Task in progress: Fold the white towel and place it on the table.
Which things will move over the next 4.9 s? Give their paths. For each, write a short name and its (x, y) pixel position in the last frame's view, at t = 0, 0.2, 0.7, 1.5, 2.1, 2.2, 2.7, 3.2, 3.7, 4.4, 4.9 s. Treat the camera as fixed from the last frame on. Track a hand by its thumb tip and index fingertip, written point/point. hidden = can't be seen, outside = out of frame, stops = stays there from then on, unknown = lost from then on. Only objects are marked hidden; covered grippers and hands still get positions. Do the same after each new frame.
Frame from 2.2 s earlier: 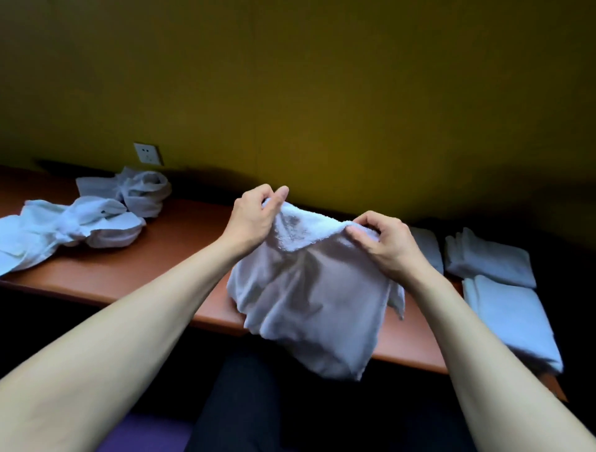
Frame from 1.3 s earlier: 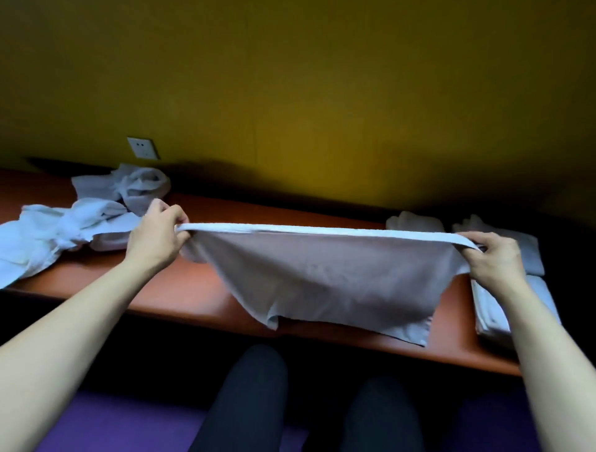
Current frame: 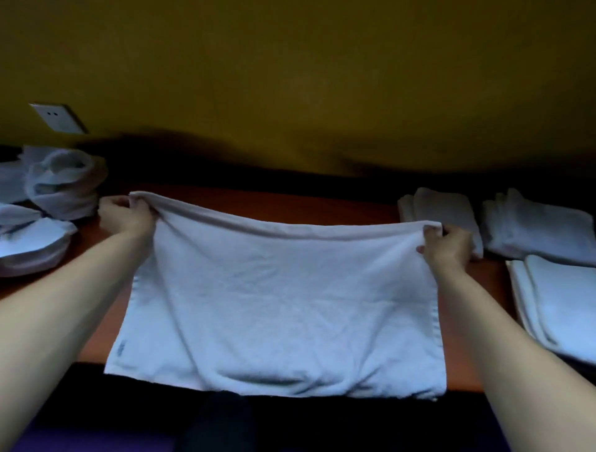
white towel: (284, 306) (287, 301) (279, 295) (300, 300) (325, 311) (316, 305) (256, 315) (241, 311) (253, 305) (259, 357) (267, 350)
left hand: (132, 195)/(133, 200) (164, 191)/(148, 189) (400, 378)/(399, 355) (390, 382)/(400, 381) (442, 329)/(427, 346) (399, 329)/(393, 354) (177, 339)/(177, 365) (144, 348)/(140, 368) (160, 347)/(148, 349) (157, 417)/(162, 399) (172, 353)/(172, 375)
right hand: (431, 226)/(424, 235) (428, 220)/(421, 226) (423, 230)/(421, 235) (453, 228)/(450, 231) (482, 202)/(477, 202) (459, 194)/(456, 195) (287, 177)/(291, 177) (241, 222)/(235, 222) (309, 383)/(317, 400) (368, 402)/(372, 396) (362, 330)/(362, 333)

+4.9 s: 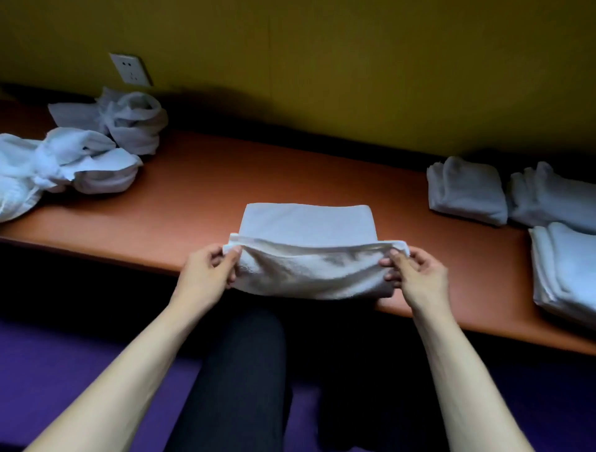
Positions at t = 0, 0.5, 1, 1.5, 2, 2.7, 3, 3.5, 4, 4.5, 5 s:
white towel: (312, 256) (312, 239) (313, 241) (280, 232) (268, 235) (341, 246) (408, 239) (488, 168) (477, 173) (470, 179) (470, 179)
left hand: (236, 249)/(236, 265) (253, 196)/(248, 205) (275, 252)/(274, 231) (237, 252)/(237, 232) (249, 247)/(238, 241) (324, 254)/(315, 232) (391, 254)/(385, 216) (476, 180)/(466, 152) (450, 206)/(456, 184) (402, 213)/(403, 192) (268, 211)/(267, 193)
right hand: (393, 252)/(394, 253) (372, 206)/(374, 213) (365, 244)/(375, 251) (305, 206)/(304, 205) (298, 234)/(300, 226) (359, 247)/(362, 245) (421, 244)/(427, 238) (502, 172)/(515, 169) (476, 196)/(481, 186) (425, 209)/(430, 188) (296, 202)/(298, 177)

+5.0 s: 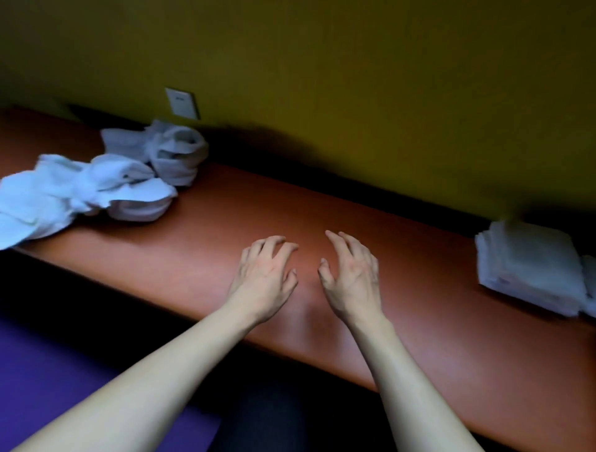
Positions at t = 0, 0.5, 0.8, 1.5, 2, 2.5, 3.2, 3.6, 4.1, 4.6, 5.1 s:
white towel: (123, 188) (123, 188) (127, 191) (157, 232) (194, 249) (291, 266) (411, 321) (422, 261) (412, 264) (427, 358) (338, 370)
left hand: (293, 271)/(294, 248) (168, 256)/(165, 227) (133, 216)/(138, 194) (214, 283)/(218, 275) (288, 294)/(286, 287) (283, 248)/(282, 240) (544, 155)/(506, 98) outside outside outside/(41, 8) (31, 112)/(46, 117)
right hand: (325, 263)/(331, 234) (235, 275)/(240, 244) (236, 276)/(242, 247) (243, 288)/(247, 257) (309, 283)/(304, 277) (414, 234)/(412, 252) (559, 57)/(548, 48) (556, 163)/(531, 203) (571, 346)/outside outside outside

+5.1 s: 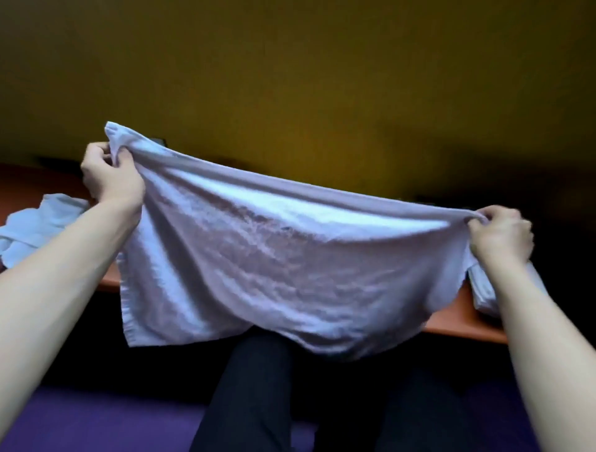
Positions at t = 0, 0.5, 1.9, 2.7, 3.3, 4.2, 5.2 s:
white towel: (293, 261) (294, 257) (283, 263) (298, 252) (316, 251) (259, 270) (269, 265)
left hand: (118, 148)/(120, 150) (175, 186)/(179, 190) (270, 247)/(264, 236) (362, 301)/(368, 294) (378, 260)/(374, 275) (192, 288)/(197, 299) (203, 286)/(203, 293)
right hand: (473, 222)/(478, 218) (397, 212)/(396, 216) (368, 244)/(365, 232) (396, 218)/(396, 218) (413, 197)/(412, 201) (253, 191)/(248, 195) (316, 316)/(314, 317)

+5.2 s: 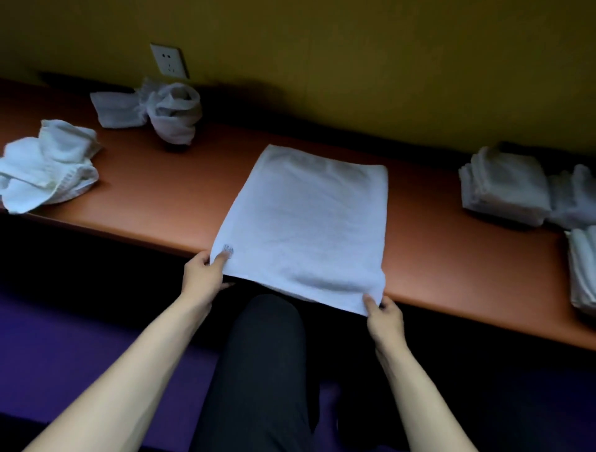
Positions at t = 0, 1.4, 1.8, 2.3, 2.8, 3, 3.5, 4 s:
white towel: (309, 228) (337, 219) (332, 219) (329, 218) (300, 209) (291, 200) (285, 211) (338, 238)
left hand: (228, 251)/(228, 259) (261, 180)/(255, 193) (275, 183)/(264, 174) (321, 236)/(323, 216) (270, 242)/(265, 223) (250, 228)/(249, 218) (258, 231)/(251, 235) (305, 242)/(305, 247)
right hand: (364, 297)/(361, 298) (420, 187)/(415, 195) (395, 188)/(400, 191) (395, 232)/(397, 242) (321, 186)/(319, 195) (262, 209)/(263, 210) (305, 218)/(323, 215) (358, 252)/(362, 244)

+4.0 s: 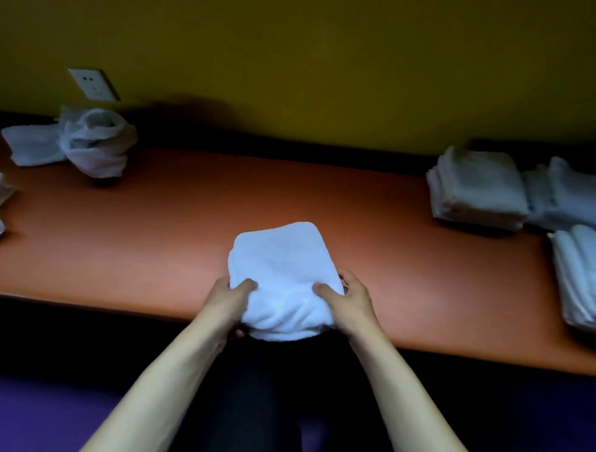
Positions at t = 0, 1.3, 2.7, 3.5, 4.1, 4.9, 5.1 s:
white towel: (284, 280) outside outside stops
white towel: (84, 141) (84, 141) (84, 141) (84, 141) (86, 139) (192, 193) (218, 211)
left hand: (253, 282)/(254, 287) outside (466, 308)/(456, 275) (176, 249)/(175, 231) (102, 168)/(87, 128) (189, 267)/(198, 239) (238, 289)/(246, 260)
right hand: (318, 287)/(324, 275) outside (508, 291)/(510, 253) (220, 242)/(220, 212) (189, 221)/(195, 194) (249, 215)/(251, 213) (254, 234)/(255, 228)

